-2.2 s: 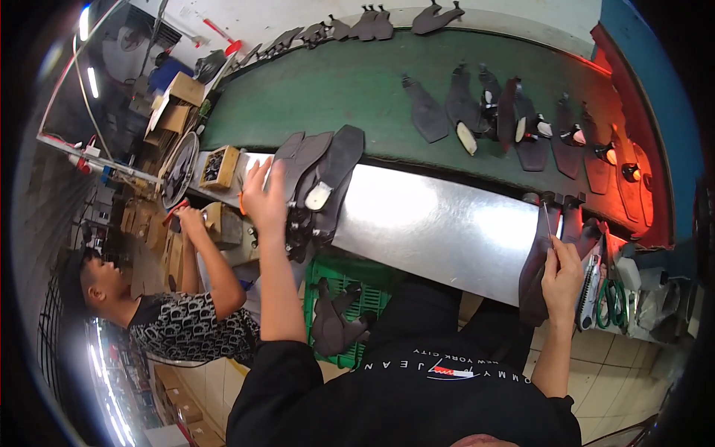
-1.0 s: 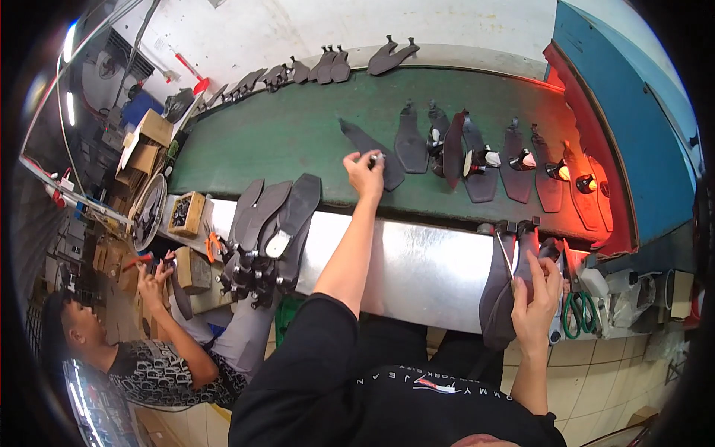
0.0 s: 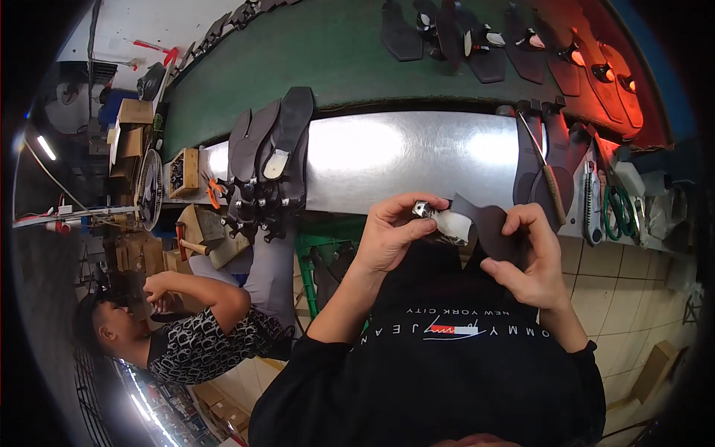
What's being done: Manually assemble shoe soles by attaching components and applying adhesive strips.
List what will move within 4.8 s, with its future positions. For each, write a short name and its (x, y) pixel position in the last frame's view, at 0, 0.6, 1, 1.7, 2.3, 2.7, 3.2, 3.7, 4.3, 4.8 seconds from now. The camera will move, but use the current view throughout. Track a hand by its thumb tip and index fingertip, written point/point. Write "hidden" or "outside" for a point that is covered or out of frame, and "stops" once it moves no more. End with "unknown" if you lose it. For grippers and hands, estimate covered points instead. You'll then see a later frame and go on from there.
dark shoe sole: (494, 229) (480, 235) (483, 235) (510, 243) (510, 244) (517, 240) (497, 245) (500, 241) (509, 247) (510, 209)
black stiletto heel: (444, 221) (439, 221) (439, 220) (447, 228) (448, 230) (450, 229) (447, 226) (438, 231) (438, 242) (410, 224)
left hand: (430, 225)/(434, 198) (430, 233)/(433, 202) (433, 233)/(437, 203) (432, 242)/(450, 212) (431, 235)/(455, 204) (441, 236)/(457, 202) (439, 231)/(457, 205) (435, 217)/(449, 195) (451, 231)/(456, 224) (412, 209)/(414, 202)
right hand: (489, 262)/(507, 229) (484, 257)/(480, 218) (487, 255)/(478, 218) (482, 256)/(476, 220) (476, 246)/(472, 216) (473, 253)/(467, 241) (465, 264)/(468, 244) (472, 244)/(480, 231) (471, 243)/(484, 241) (482, 205)/(490, 193)

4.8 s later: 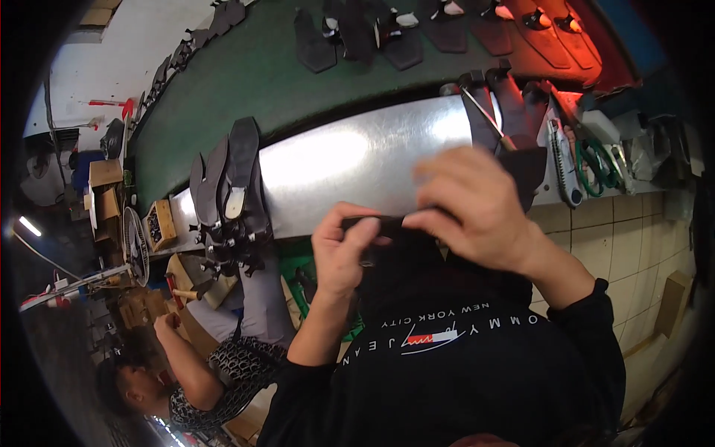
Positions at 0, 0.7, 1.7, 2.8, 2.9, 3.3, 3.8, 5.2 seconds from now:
wooden-handled awl: (495, 125) (414, 225) (428, 215) (371, 284) (395, 227) (462, 156) (496, 123) (500, 141)
dark shoe sole: (469, 196) (405, 132) (421, 142) (381, 97) (339, 98) (208, 194) stops
black stiletto heel: (366, 237) (381, 222) (366, 223) (359, 204) (321, 200) (213, 235) stops
dark shoe sole: (355, 30) (355, 30) (355, 30) (355, 30) (355, 30) (355, 30) (355, 30) (421, 7)
black stiletto heel: hidden hidden hidden hidden hidden (299, 34) (311, 34) (309, 111)
left hand: (365, 220)/(367, 213) (364, 193)/(377, 193) (316, 195)/(357, 200) (308, 170)/(341, 177) (268, 180)/(298, 173) (182, 246)/(179, 247) (314, 36)/(298, 31) (316, 107)/(313, 96)
right hand: (432, 202)/(437, 188) (432, 232)/(415, 190) (437, 223)/(421, 223) (386, 274)/(393, 271) (403, 245)/(406, 248) (466, 161)/(453, 148) (504, 143)/(499, 118) outside

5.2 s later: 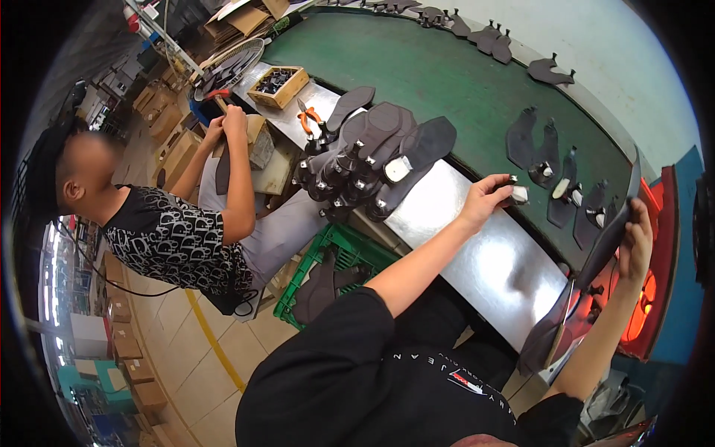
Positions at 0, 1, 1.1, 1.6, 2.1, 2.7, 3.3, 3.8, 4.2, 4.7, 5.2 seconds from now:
wooden-handled awl: (562, 324) (562, 324) (562, 324) (562, 324) (562, 324) (562, 324) (562, 324) (562, 324) (562, 324) (562, 324) (569, 299)
dark shoe sole: (614, 229) (510, 337) (510, 337) (507, 339) (507, 355) (509, 344) (505, 343) (508, 343) (505, 349) (501, 350) (514, 307)
black stiletto heel: (515, 192) (515, 312) (514, 311) (517, 316) (518, 329) (515, 319) (512, 315) (512, 320) (495, 330) (491, 330) (493, 300)
left hand: (512, 191)/(515, 182) (488, 314)/(503, 298) (488, 315)/(503, 298) (487, 319)/(507, 304) (472, 323)/(505, 315) (482, 313)/(508, 297) (488, 316)/(509, 300) (494, 312)/(511, 278) (482, 324)/(496, 322) (487, 325)/(488, 321) (478, 267)/(483, 276)
right hand: (629, 221)/(632, 196) (509, 355)/(529, 330) (510, 354)/(529, 330) (514, 354)/(533, 329) (507, 358)/(529, 332) (509, 345)/(516, 334) (494, 350)/(507, 337) (501, 349)/(513, 340) (502, 347)/(517, 338) (498, 344)/(512, 334) (566, 317)/(574, 311)

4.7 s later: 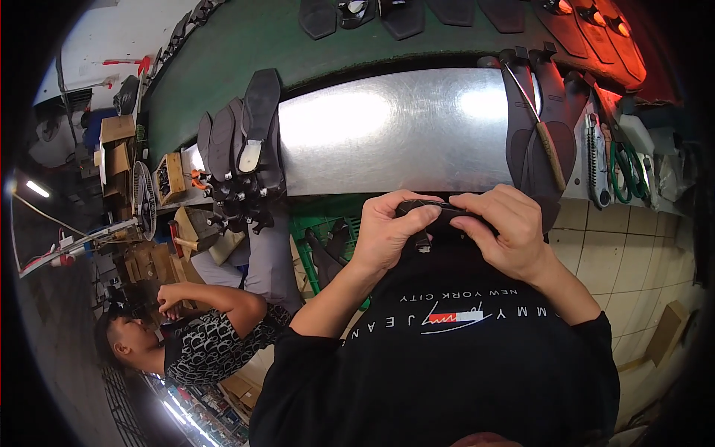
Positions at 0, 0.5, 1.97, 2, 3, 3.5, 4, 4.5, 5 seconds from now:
wooden-handled awl: (540, 125) (521, 92) (438, 213) (438, 213) (427, 191) (430, 169) (414, 229) (460, 162) (491, 183)
dark shoe sole: (486, 215) (456, 160) (475, 151) (474, 153) (474, 150) (342, 61) (408, 59) (456, 108) (424, 102)
black stiletto heel: (420, 223) (377, 200) (406, 195) (405, 195) (386, 183) (408, 175) (411, 171) (441, 170) (456, 171)
left hand: (433, 209)/(436, 201) (362, 169)/(380, 169) (350, 166)/(401, 167) (351, 165)/(402, 168) (284, 183)/(399, 149) (357, 130)/(401, 131) (367, 113)/(416, 126) (425, 144)/(448, 149) (426, 145)/(443, 124)
right hand: (459, 222)/(463, 201) (510, 130)/(513, 114) (441, 223)/(435, 175) (440, 222)/(434, 176) (437, 204)/(428, 199) (446, 181)/(451, 180) (433, 229)/(437, 227) (437, 191)/(430, 146) (477, 160)/(463, 127)

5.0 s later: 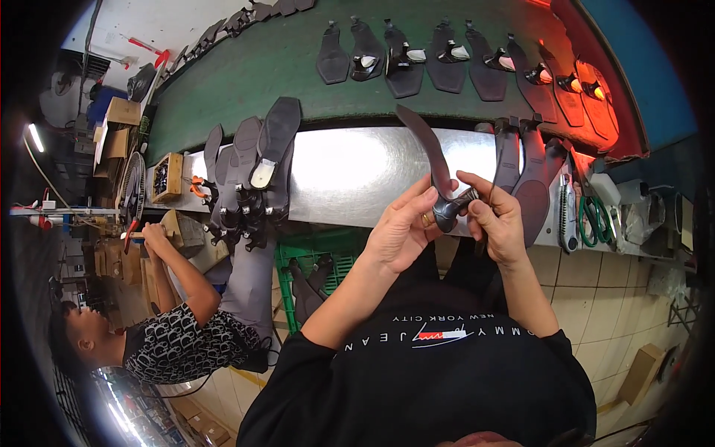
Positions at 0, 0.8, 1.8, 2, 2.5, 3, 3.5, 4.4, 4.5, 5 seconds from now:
wooden-handled awl: (478, 221) (528, 164) (528, 176) stops
dark shoe sole: (432, 153) (243, 148) stops
black stiletto heel: (451, 210) hidden (234, 195) stops
dark shoe sole: (364, 50) (364, 50) (332, 38) (459, 145) (463, 216) (455, 229) (455, 232) (480, 250) (474, 246) (474, 240)
black stiletto heel: (364, 64) (364, 64) (313, 42) (422, 132) (419, 211) (414, 211) (416, 215) (431, 233) (427, 228) (429, 220)
left hand: (428, 188)/(442, 174) (239, 140)/(225, 133) (325, 50)/(315, 43) (408, 139)/(407, 119) (404, 215)/(407, 188) (407, 227)/(408, 199) (409, 229)/(412, 202) (406, 246)/(432, 223) (412, 239)/(432, 211) (423, 231)/(435, 198)
right hand: (467, 204)/(458, 178) (531, 164)/(528, 148) (535, 175)/(539, 158) (515, 161)/(514, 145) (460, 250)/(480, 224) (456, 250)/(456, 209) (457, 248)/(455, 210) (454, 252)/(450, 218) (453, 247)/(450, 215) (452, 243)/(449, 231)

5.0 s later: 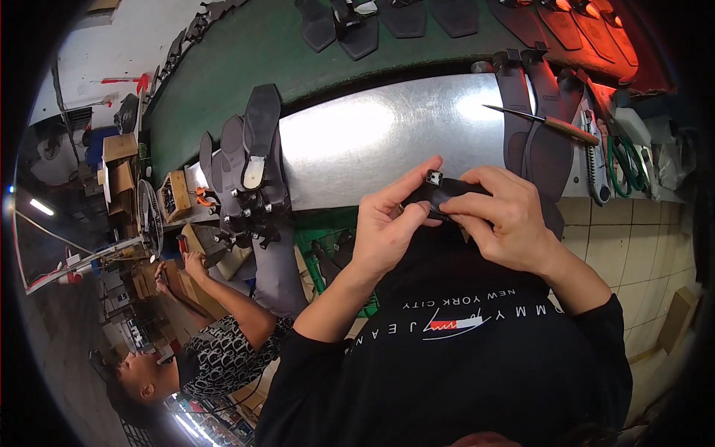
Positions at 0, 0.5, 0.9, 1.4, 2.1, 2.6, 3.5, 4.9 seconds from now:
wooden-handled awl: (544, 121) (544, 121) (544, 121) (544, 121) (534, 115) (453, 194) (459, 188) (441, 213)
dark shoe sole: (489, 206) (480, 201) (478, 205) (482, 219) (454, 189) (440, 113) (485, 142) (436, 92)
black stiletto heel: (432, 192) (431, 190) (424, 201) (423, 221) (357, 219) (400, 185) (408, 198) (409, 203)
left hand: (428, 205)/(436, 164) (425, 200)/(435, 165) (416, 194)/(424, 150) (431, 211)/(443, 201) (358, 193)/(370, 181) (389, 162)/(400, 160) (356, 163)/(411, 173) (362, 140)/(426, 155)
right hand: (463, 215)/(457, 203) (460, 230)/(458, 208) (459, 232)/(458, 215) (460, 224)/(463, 201) (534, 122)/(526, 117) (475, 200)/(460, 159) (458, 200)/(439, 180) (451, 221)/(456, 218)

